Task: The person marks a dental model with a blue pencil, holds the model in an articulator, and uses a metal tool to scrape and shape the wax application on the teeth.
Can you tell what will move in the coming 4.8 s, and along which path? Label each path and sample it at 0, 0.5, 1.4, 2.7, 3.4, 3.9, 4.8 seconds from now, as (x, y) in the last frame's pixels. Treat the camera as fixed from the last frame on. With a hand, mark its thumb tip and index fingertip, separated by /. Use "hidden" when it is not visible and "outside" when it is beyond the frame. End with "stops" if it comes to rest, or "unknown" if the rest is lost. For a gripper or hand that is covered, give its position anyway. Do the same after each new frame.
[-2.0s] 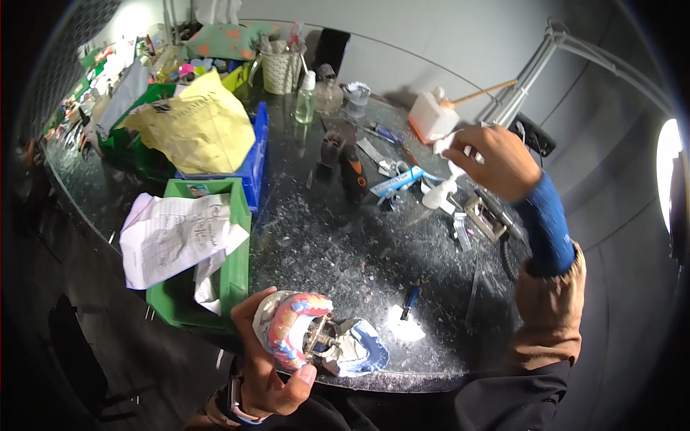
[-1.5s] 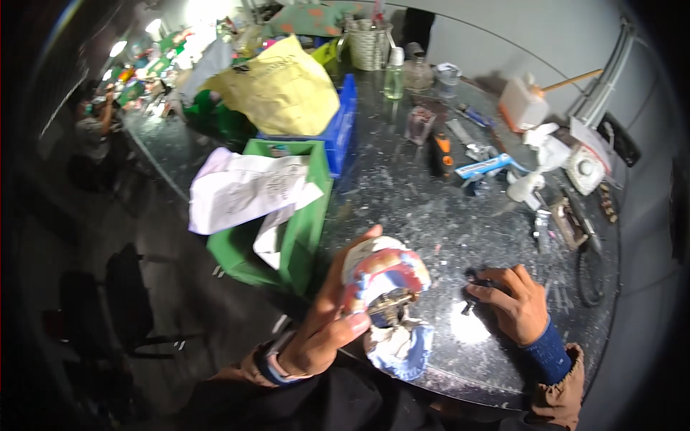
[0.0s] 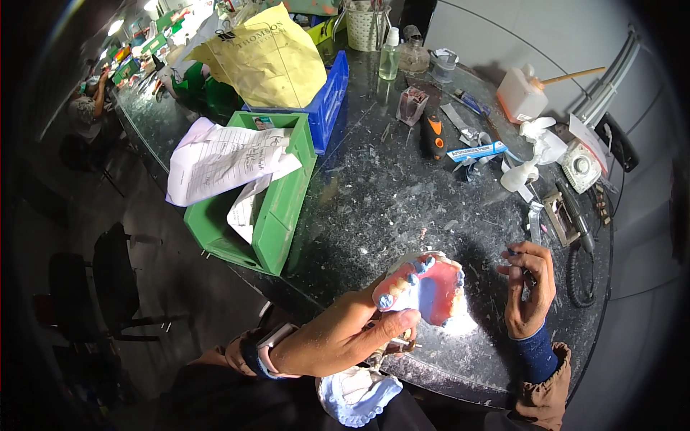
dental model in metal articulator: (420, 296) (422, 307) (426, 320) (444, 335) (445, 331) (442, 336) (442, 337)
short blue pencil: (525, 278) (527, 268) (531, 265) (510, 349) (508, 340) (555, 329) (552, 327)
left hand: (401, 321)/(413, 263) (405, 332)/(427, 276) (414, 341)/(431, 298) (410, 355)/(440, 286) (415, 353)/(437, 291) (415, 359)/(443, 293) (413, 358)/(443, 293)
right hand: (515, 265)/(515, 261) (519, 260)/(519, 257) (518, 263)/(522, 261) (475, 387)/(494, 370) (474, 379)/(489, 363) (495, 368)/(505, 346) (492, 365)/(501, 347)

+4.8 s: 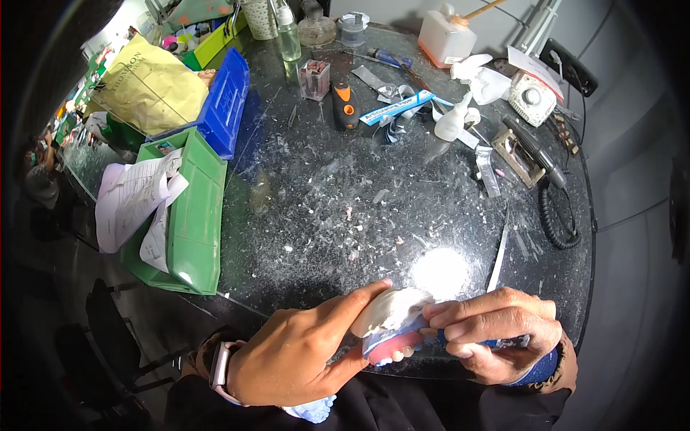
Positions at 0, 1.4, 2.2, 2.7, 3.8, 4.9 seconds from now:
dental model in metal articulator: (392, 325) (416, 299) (411, 298) (407, 297) (407, 293) (416, 303)
short blue pencil: (483, 344) (440, 347) (429, 339) (428, 346) (439, 339) (540, 307)
left hand: (367, 353)/(381, 277) (373, 333)/(371, 269) (375, 329)/(369, 268) (370, 332)/(364, 268) (360, 336)/(361, 268) (410, 328)/(416, 276)
right hand: (449, 357)/(454, 336) (429, 361)/(434, 343) (423, 360)/(426, 342) (417, 363)/(424, 351) (438, 350)/(442, 337) (541, 320)/(537, 290)

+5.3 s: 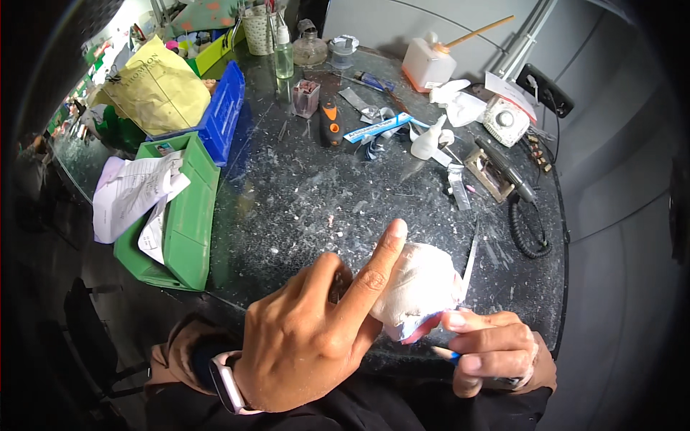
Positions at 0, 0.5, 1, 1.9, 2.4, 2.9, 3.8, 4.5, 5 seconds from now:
dental model in metal articulator: (416, 291) (411, 289) (395, 327) (388, 326) (385, 330) (381, 334) (380, 335) (385, 335) (361, 260)
short blue pencil: (454, 357) (434, 343) (436, 357) (419, 352) (422, 353) (431, 355) (415, 360) (450, 348) (515, 239)
left hand: (361, 316)/(395, 233) (355, 303)/(400, 229) (349, 332)/(407, 278) (342, 339)/(404, 276) (340, 340)/(401, 278) (343, 347)/(397, 281) (339, 352)/(396, 283) (345, 345)/(402, 282) (359, 289)/(357, 220)
right hand: (441, 368)/(458, 358) (424, 349)/(436, 346) (439, 377)/(450, 358) (421, 369)/(428, 356) (424, 367)/(432, 356) (428, 367)/(441, 359) (420, 372)/(427, 362) (460, 361)/(463, 351) (525, 240)/(513, 230)

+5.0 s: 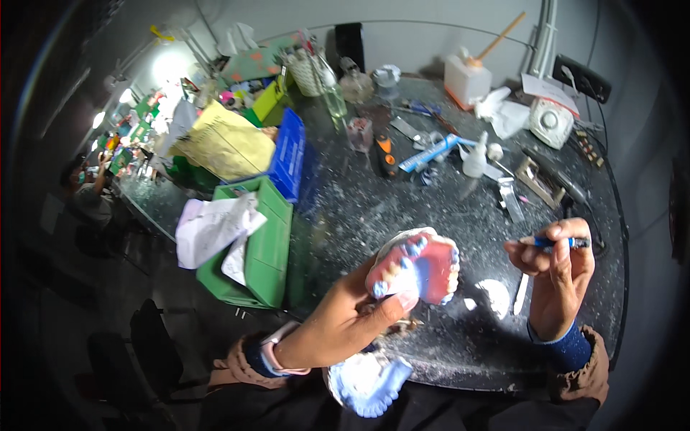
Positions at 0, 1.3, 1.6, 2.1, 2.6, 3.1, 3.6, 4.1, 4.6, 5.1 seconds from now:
dental model in metal articulator: (412, 276) (457, 310) (460, 369) (458, 378) (454, 379) (452, 382) (453, 378) (447, 361) (443, 322) (424, 278)
short blue pencil: (552, 244) (545, 278) (503, 322) (492, 337) (486, 340) (487, 342) (501, 327) (532, 255) (530, 249) (513, 254)
left hand: (410, 302)/(409, 241) (425, 320)/(449, 278) (436, 357)/(454, 332) (437, 366)/(456, 349) (435, 369)/(453, 358) (430, 364)/(450, 347) (430, 372)/(452, 348) (423, 363)/(444, 332) (418, 325)/(444, 344) (424, 312)/(420, 275)
right hand: (560, 243)/(551, 234) (522, 289)/(533, 270) (480, 350)/(479, 319) (461, 353)/(467, 342) (459, 356)/(457, 344) (464, 353)/(462, 348) (476, 342)/(477, 333) (537, 257)/(528, 244) (521, 256)/(521, 241) (501, 258)/(501, 246)

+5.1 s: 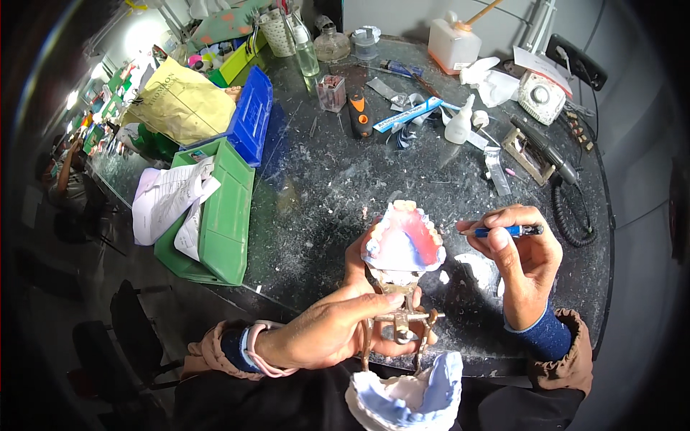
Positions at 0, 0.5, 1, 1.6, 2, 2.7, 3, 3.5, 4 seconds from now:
dental model in metal articulator: (401, 252) (410, 261) (414, 265) (404, 270) (409, 277) (412, 284) (411, 284) (392, 266) (394, 273)
short blue pencil: (505, 232) (494, 236) (494, 246) (509, 216) (453, 234) (446, 256) (451, 250) (511, 243) (488, 296)
left hand: (400, 293)/(397, 248) (416, 316)/(384, 239) (418, 331)/(375, 223) (392, 331)/(386, 258) (380, 324)/(410, 281) (385, 329)/(410, 312) (374, 329)/(407, 312) (376, 321)/(362, 211) (377, 320)/(357, 216)
right hand: (490, 235)/(490, 221) (480, 240)/(480, 227) (480, 251)/(477, 243) (496, 220)/(488, 208) (437, 317)/(440, 274) (428, 328)/(439, 290) (433, 327)/(443, 288) (500, 263)/(475, 223) (449, 307)/(453, 283)

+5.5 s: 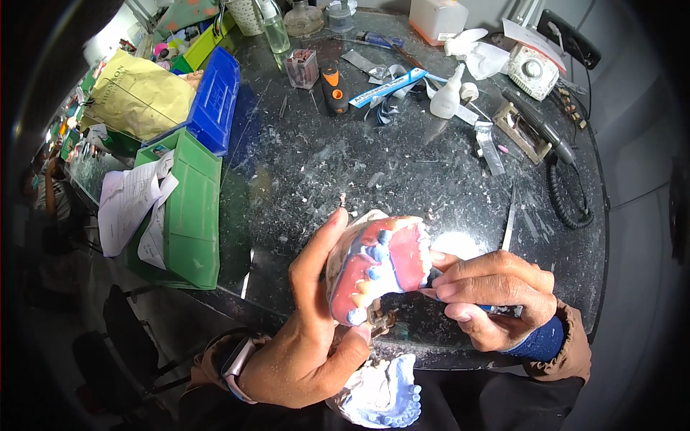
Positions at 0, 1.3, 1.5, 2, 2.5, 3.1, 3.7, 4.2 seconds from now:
dental model in metal articulator: (377, 276) (374, 287) (372, 276) (417, 279) (382, 308) (340, 333) (343, 336) (405, 345)
short blue pencil: (483, 307) (470, 192) (458, 208) (457, 195) stops
left hand: (373, 341)/(343, 213) (359, 329)/(365, 237) (358, 321)/(364, 230) (381, 326)/(368, 215) (382, 368)/(375, 239) (331, 381)/(346, 291) (326, 382)/(342, 295) (389, 376)/(421, 272)
right hand: (448, 306)/(445, 292) (467, 215)/(465, 198) (454, 217)/(450, 193) (430, 285)/(439, 236) (438, 292)/(433, 226) (343, 382)/(359, 355) (358, 371)/(367, 365) (466, 368)/(419, 340)

